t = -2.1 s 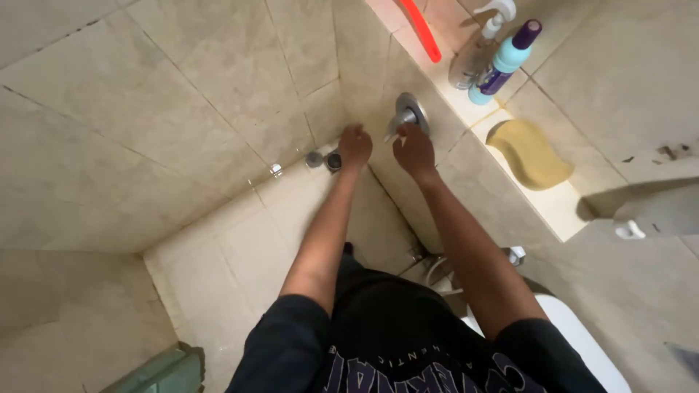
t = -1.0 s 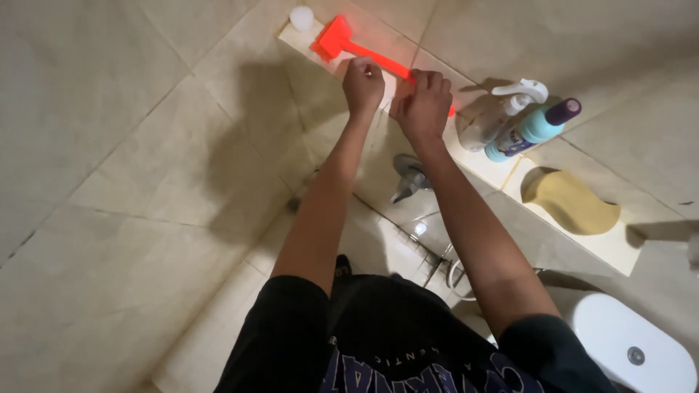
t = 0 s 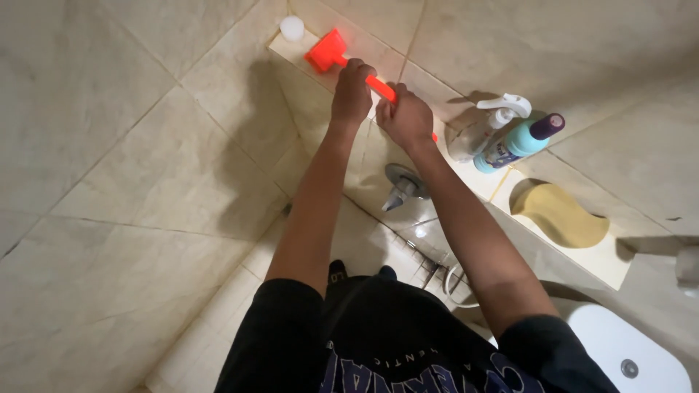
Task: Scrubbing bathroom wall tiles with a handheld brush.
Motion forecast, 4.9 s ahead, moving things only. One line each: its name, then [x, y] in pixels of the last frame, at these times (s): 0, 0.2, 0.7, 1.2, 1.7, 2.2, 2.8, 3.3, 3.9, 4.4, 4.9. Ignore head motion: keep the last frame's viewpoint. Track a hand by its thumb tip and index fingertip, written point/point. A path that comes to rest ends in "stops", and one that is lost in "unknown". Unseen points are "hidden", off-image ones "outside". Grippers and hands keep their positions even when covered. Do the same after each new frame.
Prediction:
orange long-handled scrub brush: [372, 82] [352, 82] [283, 105] [155, 134] [21, 280] outside outside outside outside outside outside
left hand: [366, 84]/[372, 71] [348, 81]/[353, 73] [286, 101]/[285, 96] [186, 158]/[192, 148] [44, 306]/[43, 303] [21, 386]/[43, 372] outside outside outside outside outside
right hand: [384, 99]/[391, 88] [359, 103]/[370, 96] [293, 116]/[291, 121] [188, 158]/[193, 171] [52, 279]/[62, 285] outside outside outside outside outside outside

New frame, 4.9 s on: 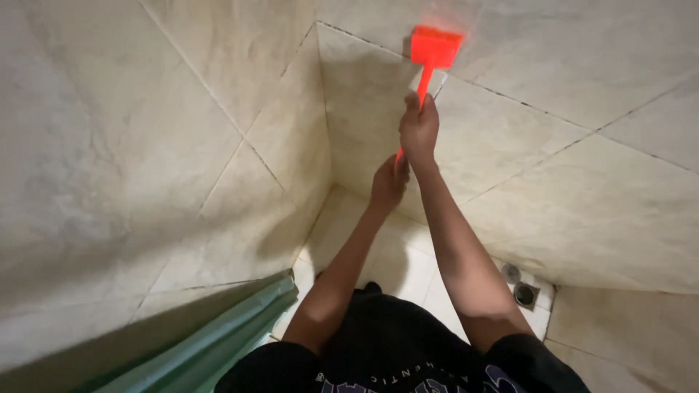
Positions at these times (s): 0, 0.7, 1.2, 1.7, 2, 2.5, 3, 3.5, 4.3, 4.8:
orange long-handled scrub brush: [424, 85] [432, 90] [437, 88] [436, 81] [438, 77] [440, 78] [438, 87] [438, 98] [431, 100] [423, 95]
left hand: [403, 157]/[407, 170] [410, 160]/[412, 176] [414, 161]/[415, 177] [413, 154]/[414, 171] [417, 155]/[417, 172] [418, 156]/[420, 172] [422, 161]/[424, 178] [423, 170]/[427, 187] [413, 169]/[416, 186] [406, 168]/[410, 186]
right hand: [414, 95]/[406, 104] [422, 98]/[414, 109] [428, 98]/[419, 107] [427, 91]/[417, 99] [431, 87]/[420, 97] [432, 88]/[421, 97] [431, 95]/[422, 104] [431, 108]/[421, 118] [423, 109]/[412, 120] [414, 108]/[405, 119]

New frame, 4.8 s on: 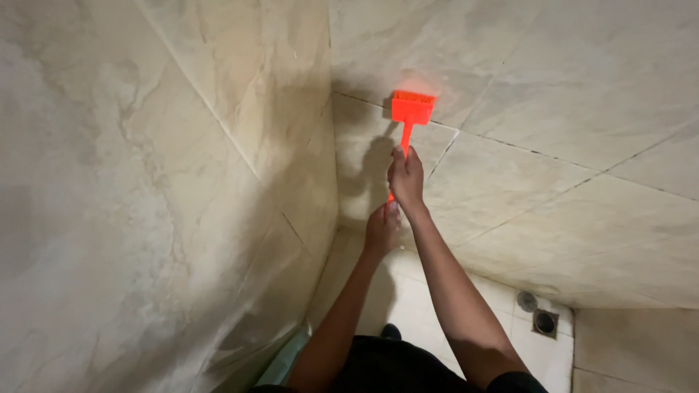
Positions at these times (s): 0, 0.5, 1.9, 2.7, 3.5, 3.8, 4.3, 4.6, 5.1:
orange long-handled scrub brush: [406, 138] [393, 135] [356, 114] [370, 123] [396, 131] [412, 142] [402, 145] [388, 154] [363, 147]
left hand: [394, 204]/[398, 221] [382, 202]/[386, 218] [362, 177]/[372, 196] [374, 182]/[388, 201] [398, 195]/[412, 215] [412, 205]/[424, 225] [401, 208]/[412, 228] [386, 210]/[398, 231] [364, 199]/[379, 224]
right hand: [399, 149]/[391, 158] [386, 146]/[378, 156] [348, 123]/[351, 133] [361, 130]/[364, 142] [388, 141]/[392, 152] [403, 152]/[405, 165] [392, 156]/[394, 167] [377, 160]/[380, 171] [354, 155]/[359, 164]

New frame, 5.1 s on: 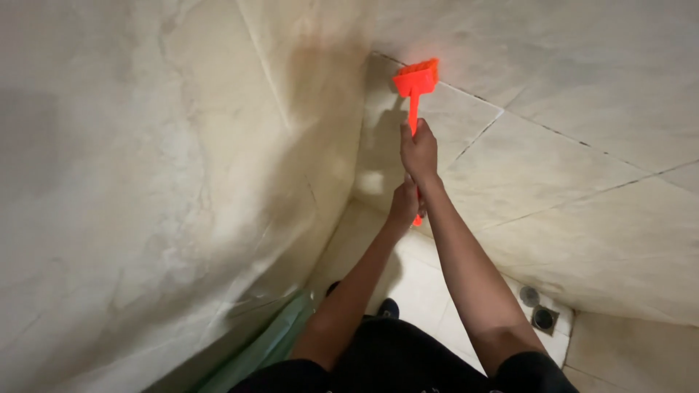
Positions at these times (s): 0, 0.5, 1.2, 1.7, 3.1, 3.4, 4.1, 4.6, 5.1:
orange long-handled scrub brush: [413, 112] [408, 107] [483, 121] [495, 135] [516, 155] [507, 164] [556, 142] [574, 144] [579, 144]
left hand: [407, 169]/[420, 196] [401, 163]/[412, 187] [458, 187]/[463, 212] [469, 201]/[471, 222] [482, 221]/[477, 241] [479, 219]/[474, 240] [517, 210]/[514, 232] [534, 209]/[532, 235] [538, 210]/[533, 238]
right hand: [403, 120]/[406, 130] [397, 113]/[400, 121] [472, 131]/[464, 143] [490, 144]/[478, 155] [511, 166]/[493, 174] [507, 168]/[491, 174] [555, 154]/[536, 164] [577, 155]/[554, 166] [583, 157]/[561, 168]

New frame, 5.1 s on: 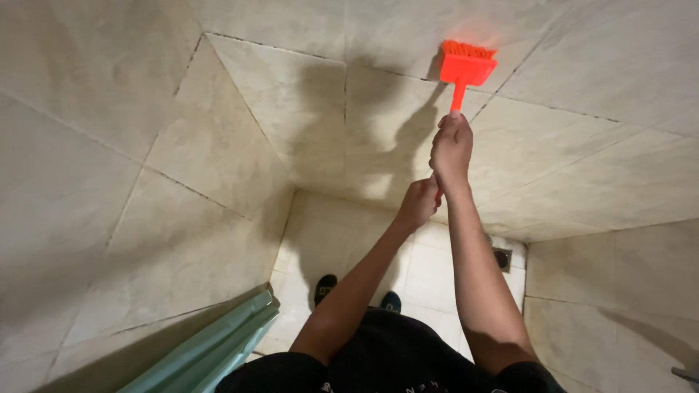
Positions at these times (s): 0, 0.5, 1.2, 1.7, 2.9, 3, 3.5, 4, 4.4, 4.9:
orange long-handled scrub brush: [457, 102] [469, 98] [466, 104] [454, 115] [434, 107] [426, 110] [404, 108] [387, 104] [388, 96] [408, 91]
left hand: [434, 174]/[435, 201] [443, 175]/[443, 201] [445, 174]/[447, 199] [439, 182]/[442, 208] [414, 174]/[415, 205] [411, 174]/[412, 202] [393, 173]/[400, 191] [395, 184]/[395, 187] [382, 160]/[394, 190] [392, 157]/[405, 193]
right hand: [455, 115]/[439, 130] [467, 113]/[449, 129] [469, 114]/[451, 132] [459, 122]/[443, 142] [432, 116]/[418, 136] [427, 115]/[414, 136] [402, 115]/[391, 134] [382, 111]/[375, 130] [384, 104]/[377, 122] [406, 101]/[395, 118]

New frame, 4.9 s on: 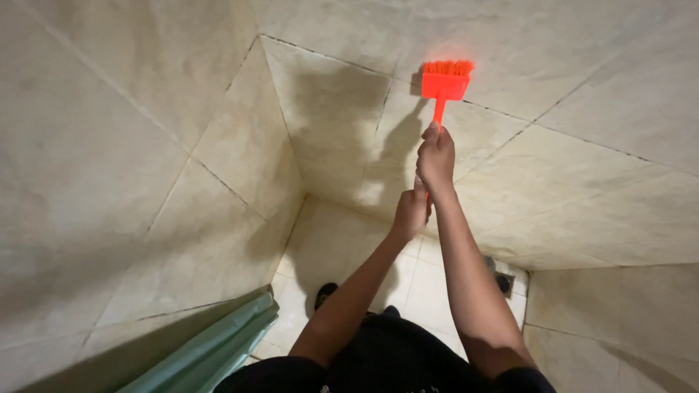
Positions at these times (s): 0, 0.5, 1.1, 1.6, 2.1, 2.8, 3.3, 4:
orange long-handled scrub brush: [438, 112] [465, 115] [492, 102] [502, 99] [511, 106] [493, 140] [496, 145] [510, 139]
left hand: [418, 174]/[427, 209] [440, 176]/[445, 212] [457, 170]/[458, 209] [466, 169]/[466, 207] [474, 174]/[469, 212] [465, 193]/[464, 230] [474, 218]/[469, 208] [477, 197]/[478, 233]
right hand: [436, 122]/[424, 137] [463, 124]/[448, 140] [488, 115]/[471, 134] [499, 113]/[481, 132] [506, 121]/[488, 137] [494, 143]/[477, 161] [498, 152]/[481, 168] [508, 148]/[491, 166]

